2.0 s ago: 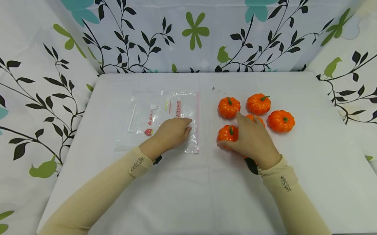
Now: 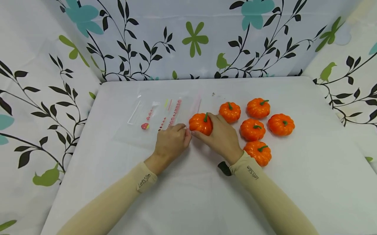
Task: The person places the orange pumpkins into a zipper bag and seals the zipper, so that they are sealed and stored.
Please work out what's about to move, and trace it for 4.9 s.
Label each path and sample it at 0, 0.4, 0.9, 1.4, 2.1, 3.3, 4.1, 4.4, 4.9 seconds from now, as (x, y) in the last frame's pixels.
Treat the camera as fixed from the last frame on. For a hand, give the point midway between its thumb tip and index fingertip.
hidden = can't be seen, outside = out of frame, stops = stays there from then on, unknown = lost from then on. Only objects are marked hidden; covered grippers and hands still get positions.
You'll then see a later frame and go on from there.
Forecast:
small orange pumpkin: (201, 125) (196, 127) (187, 129) (185, 128) (170, 125) (162, 116) stops
right hand: (198, 123) (190, 126) (186, 130) (191, 128) (183, 127) (190, 124) (256, 127) (256, 143) (252, 153)

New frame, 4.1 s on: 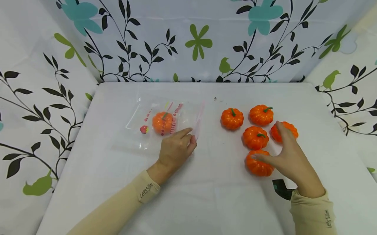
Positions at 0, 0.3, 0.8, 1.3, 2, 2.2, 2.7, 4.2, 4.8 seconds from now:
small orange pumpkin: (260, 163) (260, 163) (258, 163) (228, 150) (208, 132) (205, 131) (194, 129) (184, 130) (175, 132)
right hand: (261, 137) (260, 152) (255, 162) (227, 148) (207, 131) (203, 128) (194, 127) (193, 129) (188, 130)

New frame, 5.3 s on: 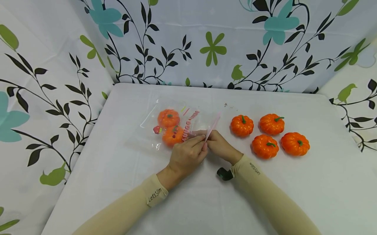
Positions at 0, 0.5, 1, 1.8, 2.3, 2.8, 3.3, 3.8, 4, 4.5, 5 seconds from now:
small orange pumpkin: (265, 147) (265, 147) (265, 147) (265, 147) (265, 147) (265, 146) (249, 144) (220, 136) (212, 135) (199, 131) (192, 128)
right hand: (192, 137) (194, 140) (221, 136) (261, 132) (261, 144) (260, 147) (246, 145) (218, 136) (210, 135) (198, 130) (193, 127)

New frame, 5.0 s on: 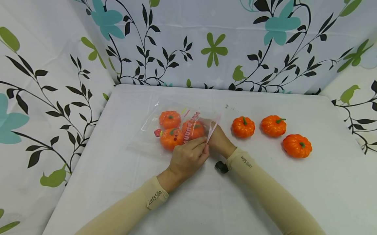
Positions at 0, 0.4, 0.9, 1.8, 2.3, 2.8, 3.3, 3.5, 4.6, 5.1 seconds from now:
small orange pumpkin: (193, 130) (191, 129) (191, 129) (180, 123) stops
small orange pumpkin: (243, 127) (243, 127) (243, 127) (243, 127) (243, 127) (243, 127) (243, 127) (244, 128) (223, 133) (207, 137)
right hand: (194, 128) (203, 128) (203, 135) (196, 131) (227, 131) (245, 117) (241, 125) (241, 127) (222, 133) (206, 138)

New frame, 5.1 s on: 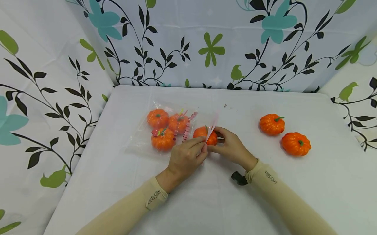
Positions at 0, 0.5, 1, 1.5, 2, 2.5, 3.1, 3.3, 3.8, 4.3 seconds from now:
small orange pumpkin: (205, 136) (193, 139) (188, 139) (187, 139) (187, 139) (178, 140) (171, 140) stops
right hand: (204, 138) (195, 138) (192, 137) (193, 137) (202, 135) (195, 137) (192, 139) (200, 139) (249, 115) (274, 113)

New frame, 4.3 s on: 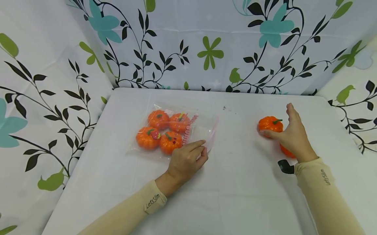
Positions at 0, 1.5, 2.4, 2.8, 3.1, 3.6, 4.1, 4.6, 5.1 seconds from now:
small orange pumpkin: (270, 127) (230, 134) (201, 132) (200, 131) (199, 130) (198, 130) (199, 127) (199, 123) (199, 123)
right hand: (272, 116) (229, 134) (201, 134) (198, 129) (199, 128) (208, 134) (204, 138) (203, 131) (234, 132)

